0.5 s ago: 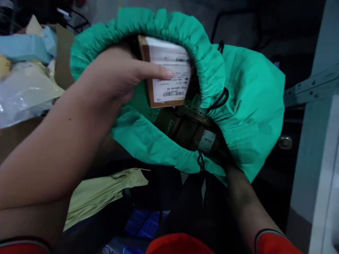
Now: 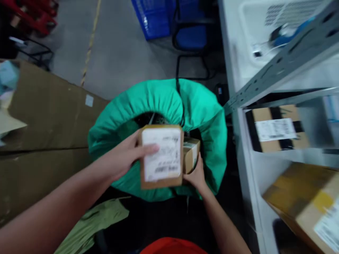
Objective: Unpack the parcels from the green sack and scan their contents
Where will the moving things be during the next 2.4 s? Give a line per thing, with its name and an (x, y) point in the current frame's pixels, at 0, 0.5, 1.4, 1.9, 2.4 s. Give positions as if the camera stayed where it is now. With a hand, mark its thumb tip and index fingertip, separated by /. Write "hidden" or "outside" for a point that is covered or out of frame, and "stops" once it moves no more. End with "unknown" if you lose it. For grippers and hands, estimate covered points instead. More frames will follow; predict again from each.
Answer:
green drawstring sack: (162, 116) (157, 124) (160, 128) (161, 123) (161, 123)
small labelled box with yellow tape: (162, 157) (143, 207) hidden hidden hidden
brown box with white print and label: (191, 154) (286, 153) (300, 119) stops
left hand: (157, 146)/(156, 132) (129, 193)/(137, 177) (208, 184)/(202, 180) (171, 164)/(168, 161) (169, 155)/(156, 146)
right hand: (182, 173)/(201, 152) outside/(309, 167) unknown

